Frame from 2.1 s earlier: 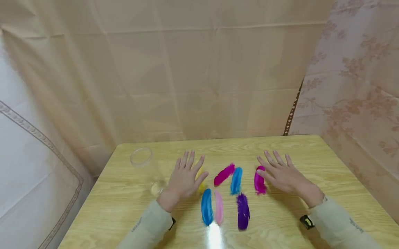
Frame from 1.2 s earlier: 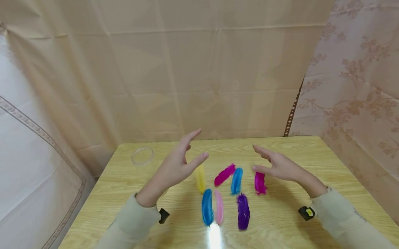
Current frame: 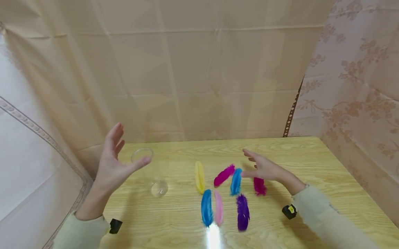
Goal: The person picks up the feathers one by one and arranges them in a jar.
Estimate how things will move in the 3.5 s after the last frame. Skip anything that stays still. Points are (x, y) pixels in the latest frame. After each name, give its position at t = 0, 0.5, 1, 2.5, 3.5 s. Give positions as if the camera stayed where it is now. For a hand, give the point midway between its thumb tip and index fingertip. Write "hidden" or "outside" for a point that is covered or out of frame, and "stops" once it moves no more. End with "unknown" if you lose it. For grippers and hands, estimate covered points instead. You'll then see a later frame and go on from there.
left hand: (136, 142) (144, 162) (150, 168) stops
right hand: (243, 161) (239, 168) (238, 172) (240, 175) (234, 169)

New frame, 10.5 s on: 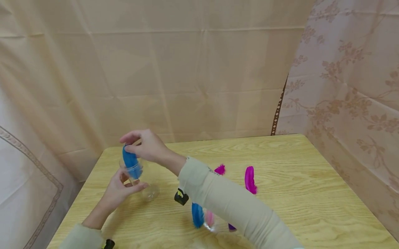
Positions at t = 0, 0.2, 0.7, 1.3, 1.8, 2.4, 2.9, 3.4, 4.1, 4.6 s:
light blue feather: (132, 162) (133, 162) (133, 162) (144, 185) stops
right hand: (123, 146) (124, 147) (125, 146) (125, 147) (125, 147) (137, 139) (165, 140) (182, 153) (188, 168) (188, 171)

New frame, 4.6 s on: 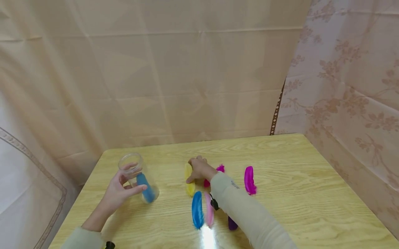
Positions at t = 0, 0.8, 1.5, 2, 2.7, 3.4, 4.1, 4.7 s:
yellow feather: (190, 179) (190, 179) (191, 179) (190, 179) (188, 178) (186, 175) (183, 175) (181, 176)
right hand: (188, 172) (188, 171) (189, 170) (189, 169) (184, 166) (181, 162) (179, 163) (177, 163)

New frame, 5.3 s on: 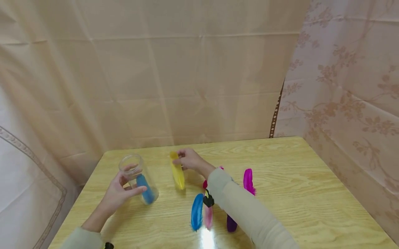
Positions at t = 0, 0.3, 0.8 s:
yellow feather: (178, 172) (176, 164) (171, 158)
right hand: (173, 159) (172, 152) (167, 146)

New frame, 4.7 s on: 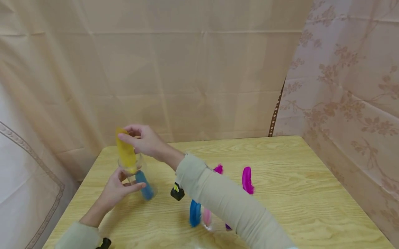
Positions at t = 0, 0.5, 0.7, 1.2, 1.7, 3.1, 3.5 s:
yellow feather: (126, 151) (127, 153) (128, 153) (130, 153) (131, 153) (139, 182) (139, 182)
right hand: (119, 136) (120, 139) (121, 138) (122, 138) (122, 138) (133, 137) (151, 141)

